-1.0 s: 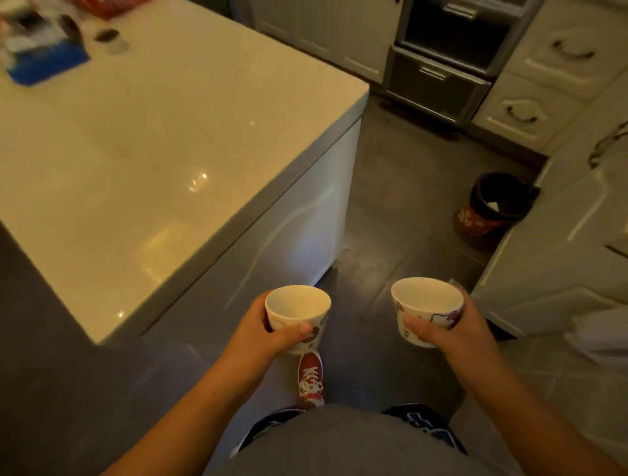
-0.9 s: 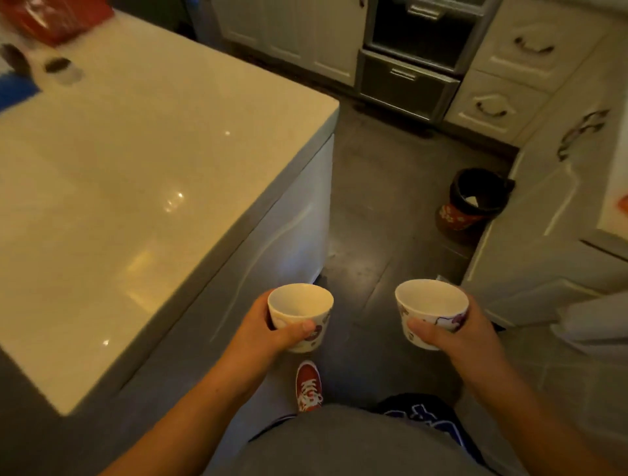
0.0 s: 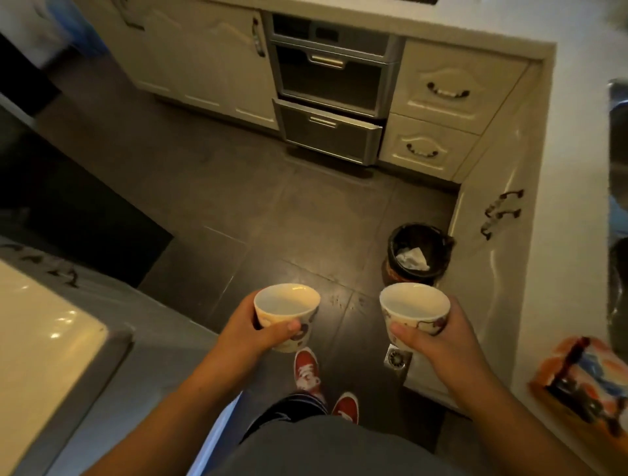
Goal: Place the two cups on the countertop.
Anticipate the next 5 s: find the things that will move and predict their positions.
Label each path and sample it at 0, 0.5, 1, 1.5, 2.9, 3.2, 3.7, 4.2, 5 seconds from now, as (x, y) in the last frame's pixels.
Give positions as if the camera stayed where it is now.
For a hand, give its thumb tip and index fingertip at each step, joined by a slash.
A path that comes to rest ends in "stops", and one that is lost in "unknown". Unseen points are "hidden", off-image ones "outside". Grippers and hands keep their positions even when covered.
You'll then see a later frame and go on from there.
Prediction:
white cup with dark cartoon print: (287, 314) (284, 181) (309, 74) (254, 63) outside outside outside outside outside
white Hello Kitty cup with pink bow: (414, 314) (386, 167) (398, 91) (303, 14) outside outside outside outside outside
left hand: (303, 325)/(285, 295) (294, 175)/(278, 178) (319, 67)/(302, 75) (264, 61)/(247, 61) outside outside outside outside outside
right hand: (390, 330)/(417, 288) (372, 175)/(388, 155) (386, 102)/(398, 83) (299, 26)/(300, 7) outside outside outside outside outside

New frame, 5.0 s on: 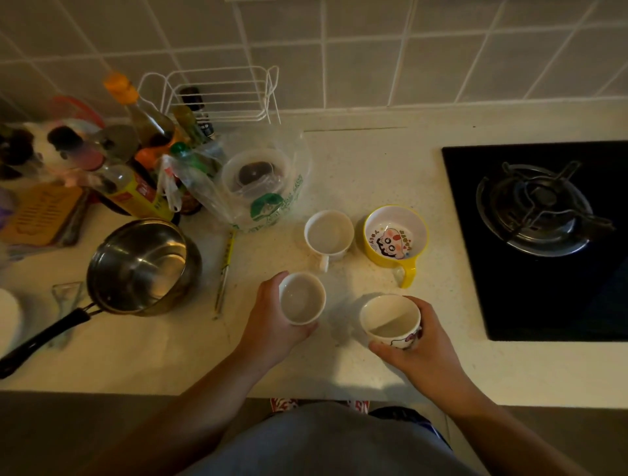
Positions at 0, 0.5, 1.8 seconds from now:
right hand: (369, 349)/(398, 297) (355, 338)/(387, 291) (358, 333)/(396, 287)

